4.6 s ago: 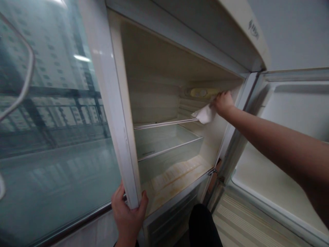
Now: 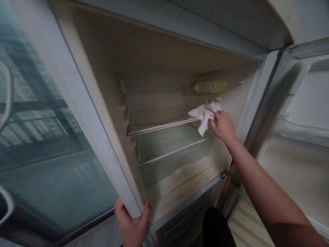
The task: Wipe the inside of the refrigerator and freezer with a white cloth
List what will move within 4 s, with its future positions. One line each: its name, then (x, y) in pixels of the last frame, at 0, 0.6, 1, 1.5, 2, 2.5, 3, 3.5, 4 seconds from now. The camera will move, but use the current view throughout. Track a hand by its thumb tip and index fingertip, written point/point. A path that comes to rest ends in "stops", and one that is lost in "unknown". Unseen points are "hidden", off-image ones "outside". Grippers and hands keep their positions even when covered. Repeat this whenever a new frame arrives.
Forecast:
white cloth: (205, 116) (152, 128) (136, 129) (137, 131) (137, 127) (172, 192) (186, 215) (187, 228) (192, 226)
left hand: (146, 200)/(130, 196) (145, 201)/(128, 196) (145, 201)/(129, 197) (145, 201)/(129, 196) (146, 201)/(128, 197) (170, 220)/(165, 209) (183, 211)/(183, 200) (184, 214)/(181, 203) (186, 214)/(183, 222)
right hand: (210, 120)/(210, 118) (146, 125)/(148, 124) (126, 125)/(127, 118) (126, 124)/(133, 123) (138, 138)/(139, 128) (180, 188)/(174, 191) (188, 217)/(182, 202) (191, 217)/(189, 214) (198, 201)/(195, 204)

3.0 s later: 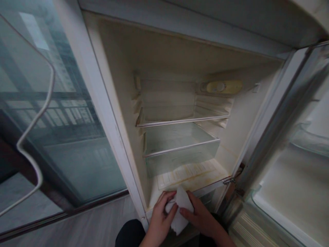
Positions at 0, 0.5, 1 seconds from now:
white cloth: (179, 209) (179, 221) (184, 221)
left hand: (177, 205)/(179, 194) (177, 207)/(177, 197) (180, 208)/(177, 215)
right hand: (181, 211)/(178, 196) (184, 211)/(183, 209) (193, 199)/(191, 201)

